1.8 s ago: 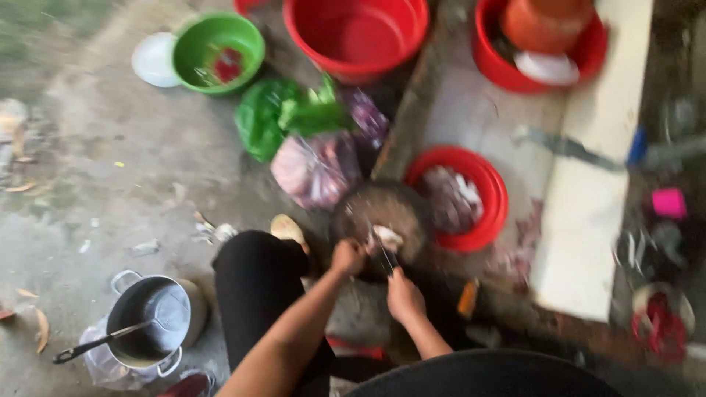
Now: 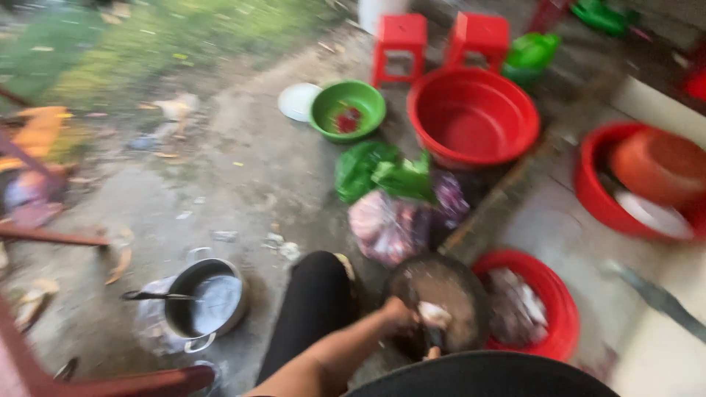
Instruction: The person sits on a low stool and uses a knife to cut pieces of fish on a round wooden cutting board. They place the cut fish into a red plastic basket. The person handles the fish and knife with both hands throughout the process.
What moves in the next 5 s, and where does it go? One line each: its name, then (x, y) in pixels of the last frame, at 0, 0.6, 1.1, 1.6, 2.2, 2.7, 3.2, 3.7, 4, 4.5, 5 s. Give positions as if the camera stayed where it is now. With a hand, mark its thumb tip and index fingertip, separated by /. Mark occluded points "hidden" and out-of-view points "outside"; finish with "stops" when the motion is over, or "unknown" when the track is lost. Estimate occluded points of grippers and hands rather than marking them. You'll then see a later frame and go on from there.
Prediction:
kitchen knife: (435, 336) (433, 354) (455, 351) (487, 390) (466, 379) (442, 378) (462, 371) (433, 358) (417, 344) (420, 324) (419, 317)
small pink fish piece: (432, 313) (448, 320) (442, 320) (442, 320) (443, 317) (443, 300) (435, 293) (405, 285) (401, 288) (407, 281) (404, 286)
left hand: (421, 320)/(416, 320) (442, 311)/(447, 321) outside (432, 281)/(428, 279) (434, 331)/(433, 316) (443, 307)/(440, 298) (443, 312)/(437, 297) (412, 291)/(400, 288) (410, 291)/(395, 298) (409, 300)/(402, 295) (410, 304)/(408, 302)
right hand: (425, 375)/(428, 380) (438, 378)/(438, 382) outside outside outside outside outside (437, 394)/(439, 388) (421, 375)/(427, 366) (423, 361)/(430, 345) (420, 345)/(427, 338)

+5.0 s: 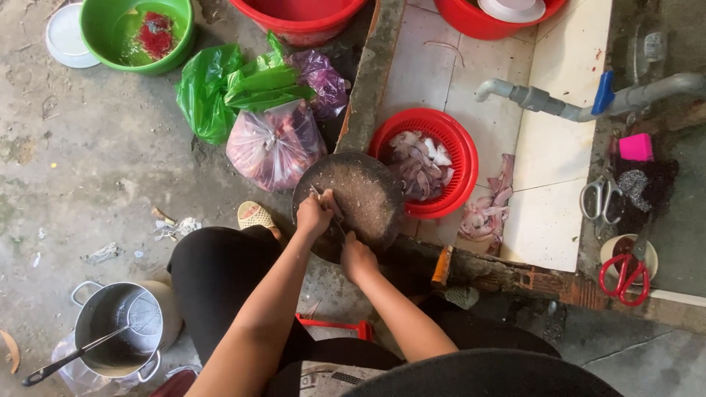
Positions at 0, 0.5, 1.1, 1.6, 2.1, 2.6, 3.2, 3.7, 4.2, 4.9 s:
kitchen knife: (336, 224) (355, 257) (384, 222) (378, 215) (385, 218) (375, 213) (370, 198) (376, 218) (368, 214) (374, 217)
dark-skinned fish piece: (332, 203) (332, 203) (363, 198) (364, 195) (367, 196) (365, 196) (363, 198) stops
left hand: (328, 211)/(326, 211) (335, 187)/(333, 190) (358, 204)/(356, 193) (362, 202)/(365, 200) (361, 206)/(359, 202) (358, 203)/(357, 205) (357, 211)/(358, 195) (352, 212)/(350, 202) stops
right hand: (346, 249)/(352, 237) (371, 282)/(373, 273) (398, 264)/(400, 245) (383, 227)/(390, 230) (398, 229)/(387, 252) (392, 248)/(395, 227) (388, 230)/(390, 213) (397, 247)/(394, 230) (384, 244)/(383, 224) (391, 249)/(392, 230)

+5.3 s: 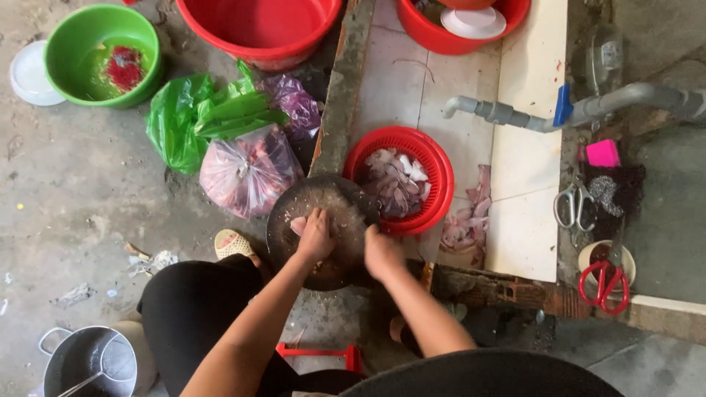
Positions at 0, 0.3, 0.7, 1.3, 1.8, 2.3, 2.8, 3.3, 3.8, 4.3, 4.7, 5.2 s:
kitchen knife: (357, 212) (372, 215) (347, 258) (317, 209) (330, 223) (349, 249) (350, 244) (348, 235) (410, 210) (362, 250) (351, 254) (349, 252)
small pink fish piece: (298, 225) (298, 225) (298, 225) (298, 225) (298, 225) (298, 225) (298, 225) (298, 225) (298, 225) (333, 227) stops
left hand: (329, 241)/(329, 222) (334, 241)/(321, 227) (327, 233)/(325, 232) (322, 238)/(323, 234) (328, 243)/(325, 230) (329, 242)/(324, 231) (332, 246)/(324, 240) (349, 251)/(345, 252) (346, 194)/(345, 187) (327, 237)/(328, 225) (324, 237)/(323, 234) (326, 235)/(328, 237)
right hand: (373, 245)/(373, 230) (386, 249)/(388, 234) (368, 294)/(366, 271) (336, 248)/(339, 232) (349, 266)/(351, 253) (363, 280)/(365, 262) (368, 260)/(363, 279) (368, 263)/(367, 261) (418, 235)/(422, 238) (376, 280)/(383, 272) (371, 284)/(370, 265) (371, 284)/(367, 263)

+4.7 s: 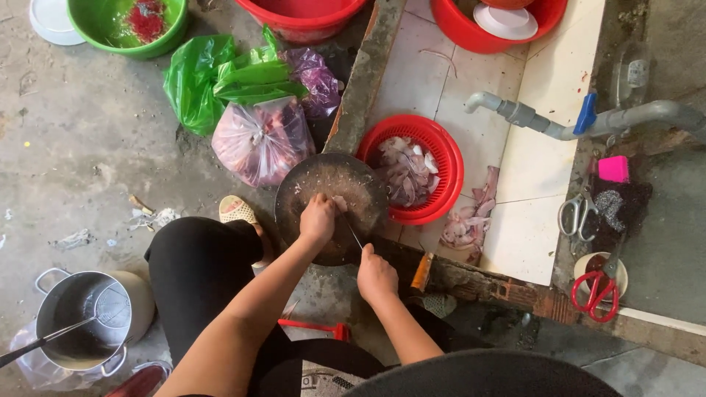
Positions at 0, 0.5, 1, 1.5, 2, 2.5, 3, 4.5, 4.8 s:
kitchen knife: (354, 234) (353, 232) (349, 222) (355, 227) (401, 187) (353, 236) (329, 186) (347, 234) (322, 189)
left hand: (328, 214)/(328, 212) (331, 213)/(333, 215) (330, 213)/(333, 213) (328, 209)/(326, 207) (339, 224)/(335, 205) (337, 217)/(335, 218) (333, 215)/(332, 215) (324, 217)/(326, 214) (324, 214)/(324, 212)
right hand: (371, 264)/(372, 247) (370, 265)/(369, 245) (365, 253)/(364, 234) (370, 245)/(368, 241) (407, 216)/(412, 215) (369, 274)/(370, 256) (346, 229)/(350, 205) (366, 266)/(365, 246) (346, 228)/(346, 211)

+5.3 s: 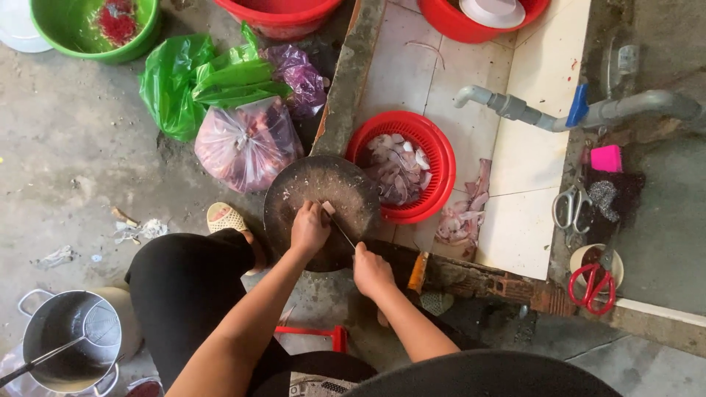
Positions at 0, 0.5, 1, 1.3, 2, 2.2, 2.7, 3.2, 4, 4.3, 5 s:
kitchen knife: (343, 234) (346, 235) (324, 211) (324, 206) (327, 210) (326, 213) (337, 219) (477, 206) (457, 217) (466, 213) (468, 212)
small pink fish piece: (327, 208) (324, 212) (323, 210) (326, 212) (326, 210) (327, 212) (327, 215) (386, 168) hidden hidden hidden
long fish fillet: hidden hidden hidden hidden hidden hidden hidden hidden (386, 182) (402, 168) (381, 192)
left hand: (324, 224)/(319, 214) (322, 218)/(322, 214) (320, 218)/(318, 216) (322, 217)/(318, 215) (325, 224)/(320, 220) (324, 221)/(319, 218) (330, 231)/(325, 226) (395, 172)/(393, 167) (402, 177)/(389, 174) (409, 169)/(414, 154) (407, 174)/(403, 168)
right hand: (360, 261)/(365, 246) (362, 265)/(366, 256) (342, 253)/(347, 234) (340, 241)/(346, 236) (348, 225)/(350, 240) (349, 239)/(349, 241) (357, 255)/(359, 238) (467, 235)/(464, 242) (453, 249)/(460, 263) (459, 244)/(464, 260) (458, 243)/(464, 243)

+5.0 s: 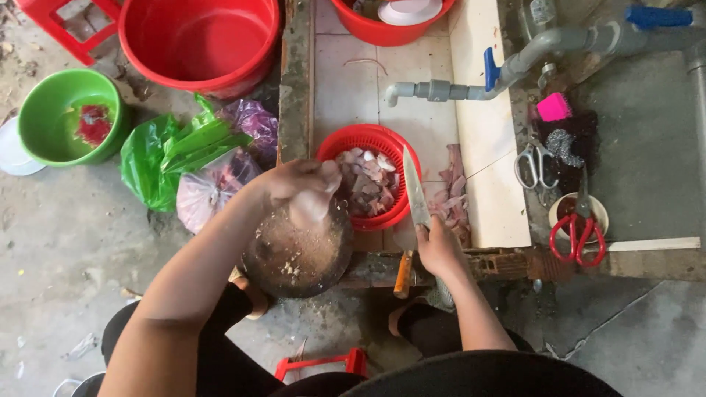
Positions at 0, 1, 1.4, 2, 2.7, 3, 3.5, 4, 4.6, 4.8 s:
kitchen knife: (416, 195) (404, 203) (402, 205) (402, 206) (368, 234) (355, 236) (348, 238) (335, 212) (341, 227) (329, 204)
long fish fillet: (313, 200) (305, 226) (302, 227) (296, 227) (295, 229) (293, 230) (294, 235) (292, 237) stops
left hand: (335, 176)/(336, 172) (305, 245)/(297, 225) (304, 235)/(296, 227) (248, 158)/(255, 159) (335, 218)/(324, 201) (328, 219)/(325, 208) (332, 215)/(332, 217) (330, 219)/(329, 216) (329, 226)/(329, 217) (329, 225)/(327, 218)
right hand: (412, 227)/(424, 226) (406, 230)/(417, 231) (406, 233)/(415, 233) (402, 235)/(413, 238) (381, 266)/(388, 264) (365, 267)/(372, 262) (363, 263)/(369, 252) (347, 233)/(361, 237) (357, 270)/(360, 251) (348, 240)/(351, 221)

